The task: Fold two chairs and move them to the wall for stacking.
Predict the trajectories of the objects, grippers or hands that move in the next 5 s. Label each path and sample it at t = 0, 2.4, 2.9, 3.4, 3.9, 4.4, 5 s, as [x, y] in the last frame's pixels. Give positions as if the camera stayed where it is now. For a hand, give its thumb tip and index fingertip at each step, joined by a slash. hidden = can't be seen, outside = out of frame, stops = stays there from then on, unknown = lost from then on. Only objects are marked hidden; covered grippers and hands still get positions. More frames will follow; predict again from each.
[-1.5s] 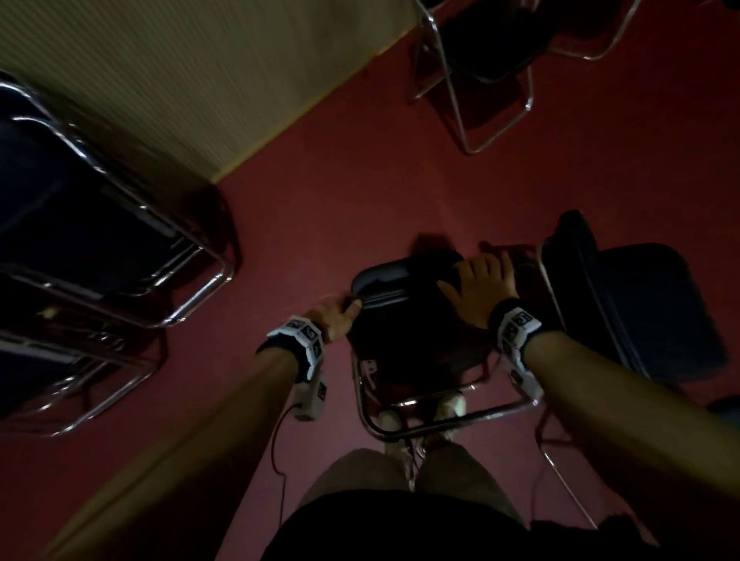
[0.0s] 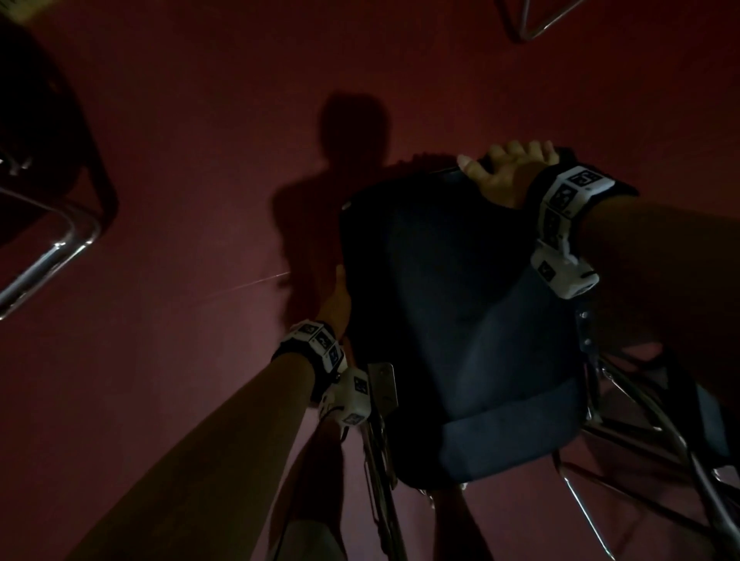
black folding chair with chrome frame: [462, 335] outside outside outside outside outside hidden
left hand: [343, 258]/[352, 285] outside outside outside outside unknown
right hand: [460, 163]/[492, 154] outside outside outside outside unknown

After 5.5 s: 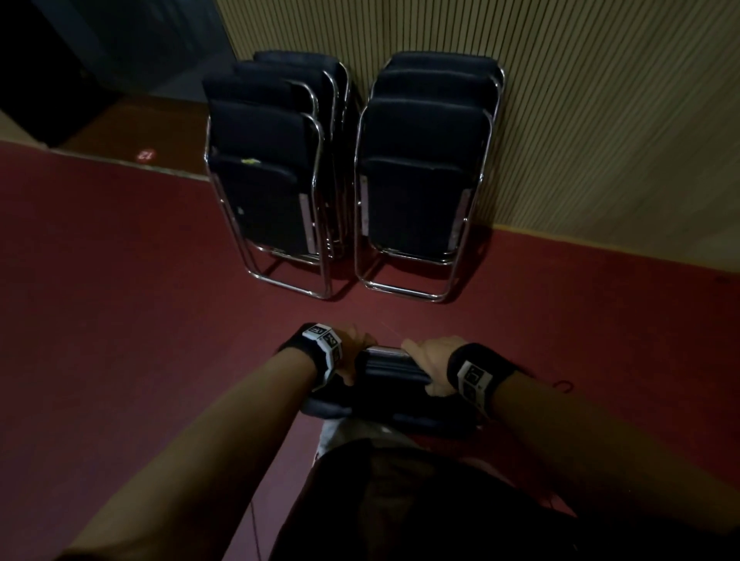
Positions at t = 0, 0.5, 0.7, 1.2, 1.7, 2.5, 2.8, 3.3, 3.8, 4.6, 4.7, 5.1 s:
black folding chair with chrome frame: [391, 391] [361, 281] [360, 256] [393, 218] [421, 193] [420, 157] [421, 154] [420, 151] [427, 244] [427, 244] [427, 244] hidden
left hand: [350, 384]/[370, 358] [327, 269]/[343, 258] [332, 244]/[351, 238] [366, 202]/[385, 198] [400, 174]/[404, 162] [393, 141]/[394, 129] [393, 138]/[391, 117] [389, 135]/[387, 133] [429, 162]/[425, 169] [439, 498]/[432, 493] outside/[440, 550] outside
right hand: [426, 387]/[407, 346] [386, 287]/[380, 263] [384, 259]/[385, 235] [419, 212]/[412, 192] [438, 180]/[429, 161] [448, 138]/[444, 124] [449, 139]/[447, 123] [439, 138]/[433, 133] [472, 179]/[477, 180] outside outside outside

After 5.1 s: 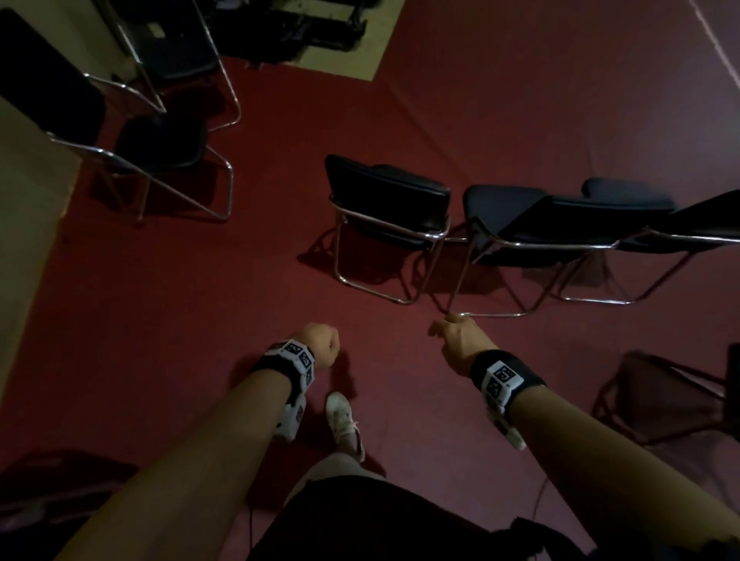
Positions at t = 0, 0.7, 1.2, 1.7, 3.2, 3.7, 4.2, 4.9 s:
black folding chair with chrome frame: [387, 214] [396, 200] [393, 197] [401, 175] [407, 197] [409, 201] [401, 202] [401, 199]
left hand: [331, 344]/[331, 352] [351, 189]/[365, 157] [370, 166]/[382, 159] [394, 137]/[403, 135] [394, 135]/[399, 133] [396, 139]/[400, 137] [384, 145]/[387, 146] [390, 139]/[391, 150]
right hand: [455, 343]/[431, 330] [419, 204]/[423, 173] [415, 177]/[412, 170] [427, 146]/[432, 139] [402, 202]/[399, 222] [397, 207]/[394, 217] [389, 204]/[386, 206] [420, 156]/[403, 159]

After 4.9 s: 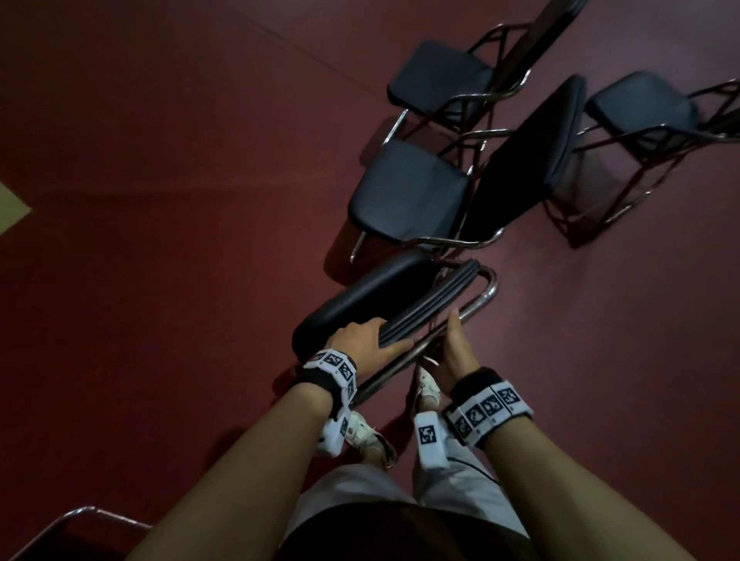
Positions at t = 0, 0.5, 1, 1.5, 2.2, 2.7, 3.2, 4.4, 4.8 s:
black folding chair with chrome frame: [391, 318] [454, 377] [621, 487] outside outside outside outside outside outside
left hand: [415, 340]/[387, 327] [468, 382]/[444, 378] [656, 410]/[655, 412] outside outside outside outside outside outside
right hand: [453, 306]/[416, 320] [482, 357]/[474, 371] [664, 448]/[639, 446] outside outside outside outside outside outside

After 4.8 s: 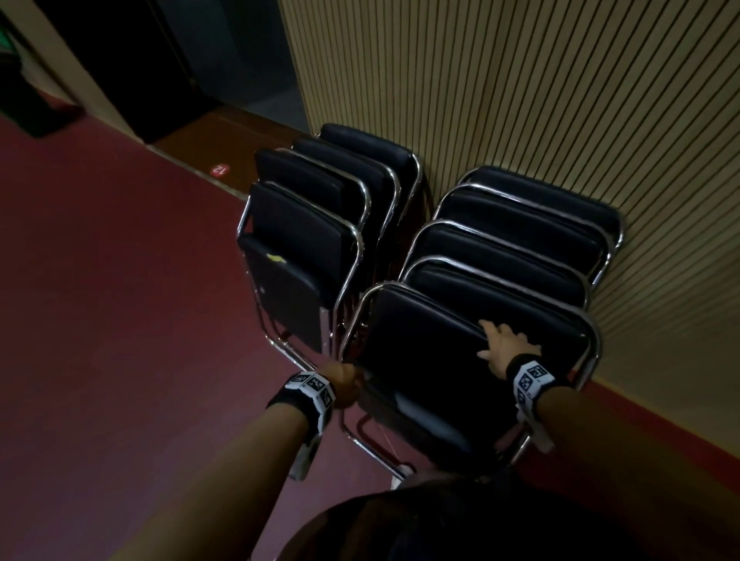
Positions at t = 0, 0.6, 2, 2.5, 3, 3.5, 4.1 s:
black folding chair with chrome frame: [430, 376] [402, 413] hidden hidden hidden hidden hidden
left hand: [355, 387]/[358, 386] [269, 459]/[285, 448] outside unknown
right hand: [485, 358]/[483, 325] [435, 386]/[442, 344] outside unknown

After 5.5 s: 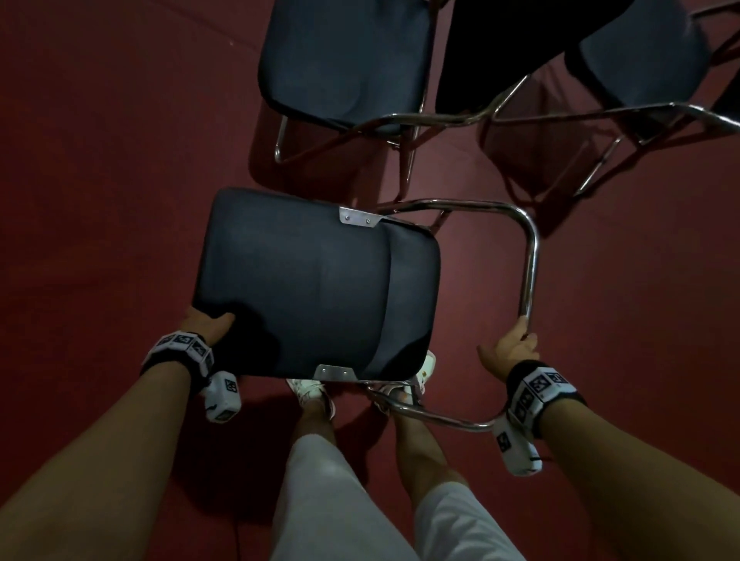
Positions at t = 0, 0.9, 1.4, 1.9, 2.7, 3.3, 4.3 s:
black folding chair with chrome frame: [335, 295] [335, 291] [313, 291] [280, 274] [330, 293] [440, 336] [476, 408]
left hand: [235, 316]/[196, 314] [230, 313]/[200, 310] [199, 317]/[155, 309] [153, 297]/[117, 289] [344, 390]/[332, 352] [516, 420]/[482, 406] [708, 499]/[726, 504]
right hand: [481, 347]/[524, 321] [491, 360]/[514, 358] [435, 350]/[459, 357] [335, 325]/[362, 337] [391, 339]/[391, 362] [511, 405]/[505, 402] outside

